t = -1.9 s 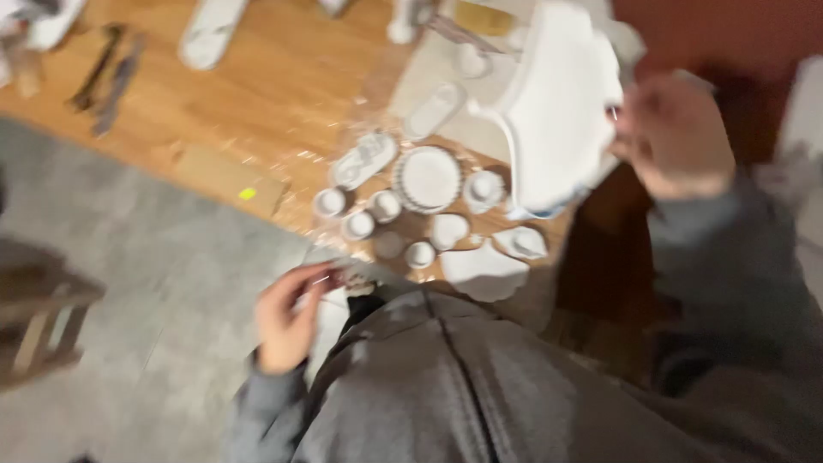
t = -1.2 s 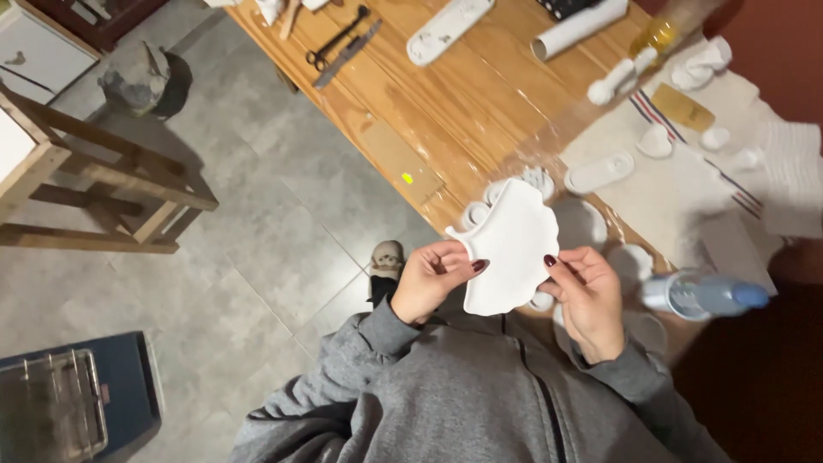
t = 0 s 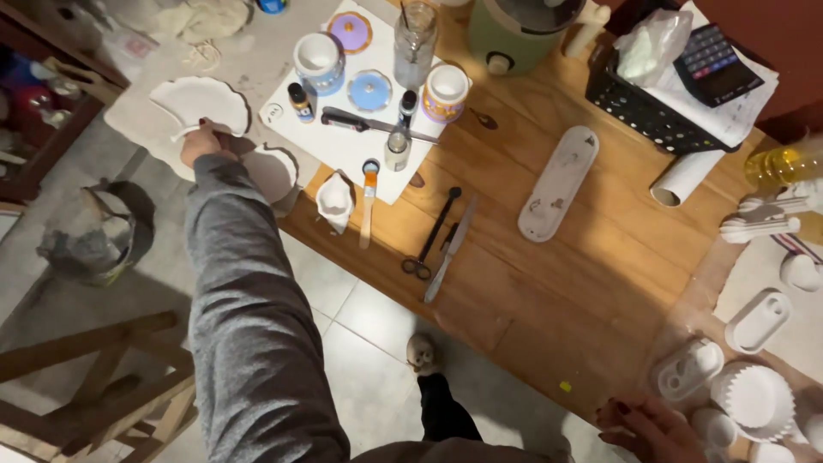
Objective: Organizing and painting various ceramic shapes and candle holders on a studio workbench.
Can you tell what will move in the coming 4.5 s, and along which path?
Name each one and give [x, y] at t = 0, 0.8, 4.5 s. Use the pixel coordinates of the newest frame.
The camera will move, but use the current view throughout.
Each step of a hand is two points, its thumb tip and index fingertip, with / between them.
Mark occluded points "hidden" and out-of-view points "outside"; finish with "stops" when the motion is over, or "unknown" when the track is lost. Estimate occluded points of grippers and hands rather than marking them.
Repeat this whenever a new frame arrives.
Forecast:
white ginkgo leaf dish: [202, 104] [281, 171] hidden
left hand: [198, 107]/[211, 113] [285, 294]/[287, 299] unknown
right hand: [629, 411]/[617, 399] [664, 460]/[651, 446] outside

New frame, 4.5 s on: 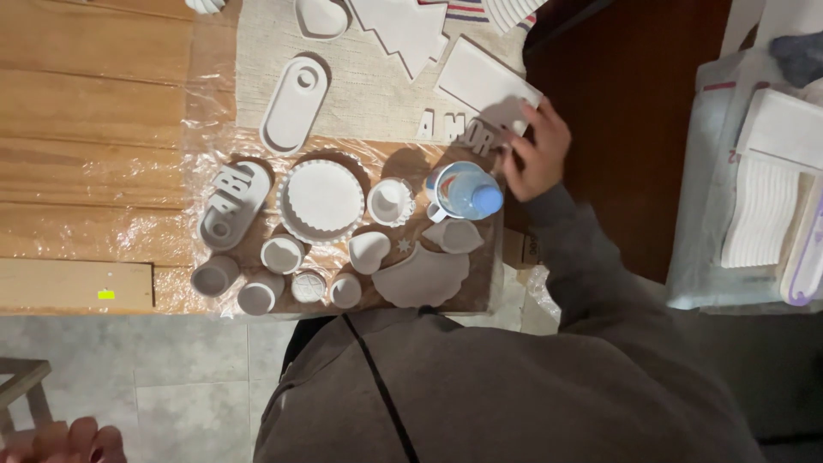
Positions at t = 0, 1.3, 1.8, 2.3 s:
mug holding a plastic water bottle: [464, 193] [464, 193] [464, 193] [486, 201]
right hand: [506, 157]/[499, 139] [471, 296]/[471, 300] [480, 298]/[487, 290] [489, 232]/[523, 199]

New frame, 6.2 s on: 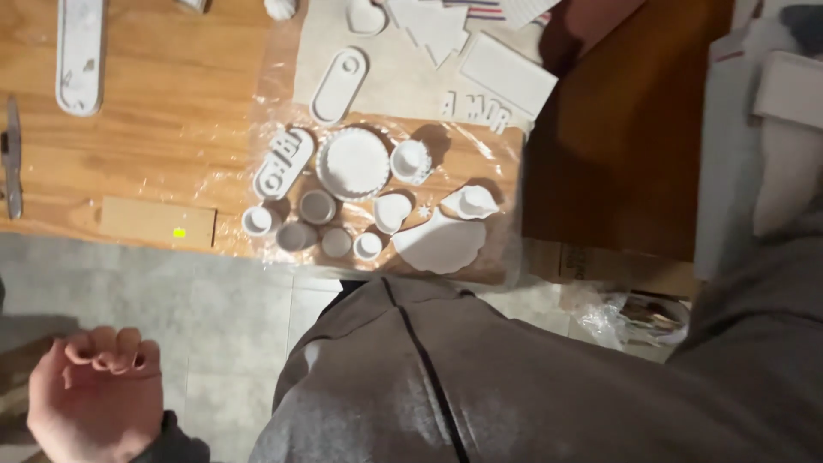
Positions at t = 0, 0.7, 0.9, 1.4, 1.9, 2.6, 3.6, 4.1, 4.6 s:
white rectangular tray: [792, 90] [753, 122] [745, 128] [392, 218] [319, 210] [317, 211] [309, 204] [311, 207] [426, 178]
white AMOR letters piece: [476, 111] [476, 111] [476, 111] [476, 111] [496, 90] [474, 88] [488, 99] [418, 65] [425, 53]
left hand: [59, 353]/[85, 374] [120, 314]/[136, 339] [218, 259]/[237, 270] [348, 234]/[355, 215] [279, 237]/[289, 220] [277, 238]/[289, 220] [270, 230]/[284, 214] [274, 230]/[287, 214] [332, 202]/[360, 180]

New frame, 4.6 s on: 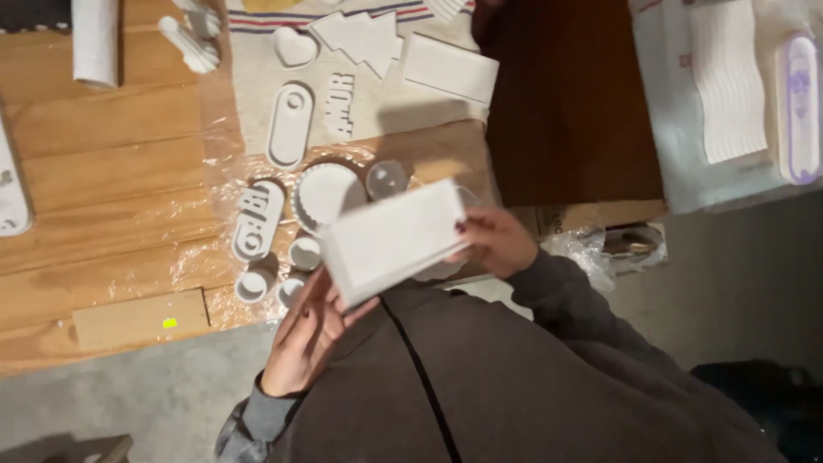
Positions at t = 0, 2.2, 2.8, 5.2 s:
white rectangular tray: [395, 240] [437, 118] stops
white wavy ribbed tray: [728, 80] hidden [386, 256] outside
left hand: [311, 308]/[330, 269] [378, 425]/[418, 423] [365, 286]/[366, 256] [335, 358]/[383, 329]

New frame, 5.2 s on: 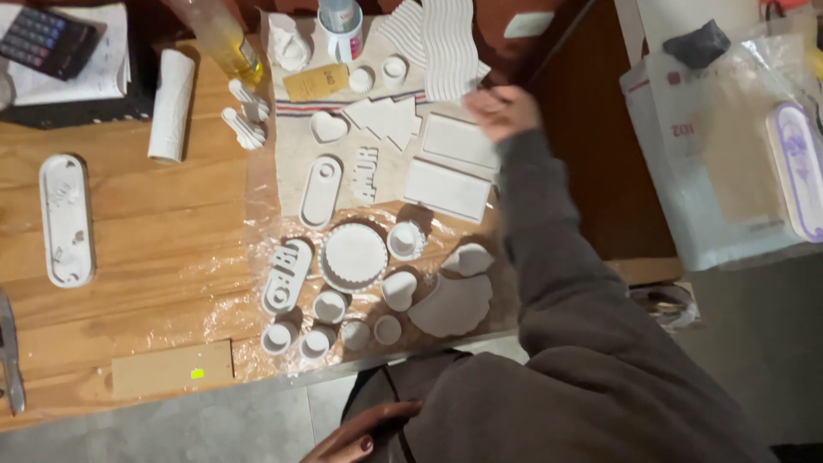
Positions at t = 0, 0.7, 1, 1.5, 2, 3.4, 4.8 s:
white ginkgo leaf dish: [451, 305] [451, 305] [451, 305] [485, 319] [493, 363] [498, 331] [481, 378]
left hand: [367, 452]/[412, 419] outside outside outside [445, 374]/[442, 348] [359, 428]/[348, 426] outside
right hand: [502, 91]/[494, 100] [524, 345]/[534, 311] [521, 314]/[521, 311] [522, 316]/[518, 313] [540, 344]/[540, 333] [535, 326]/[537, 319] [494, 354]/[492, 312]

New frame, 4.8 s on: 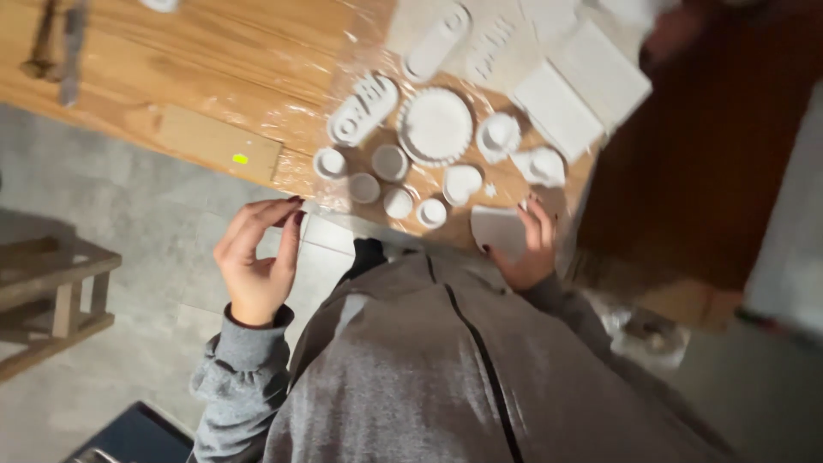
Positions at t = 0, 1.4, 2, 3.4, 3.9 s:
left hand: [295, 213]/[292, 200] outside outside outside outside
right hand: [489, 247]/[519, 209] [133, 187]/[143, 174] outside outside outside

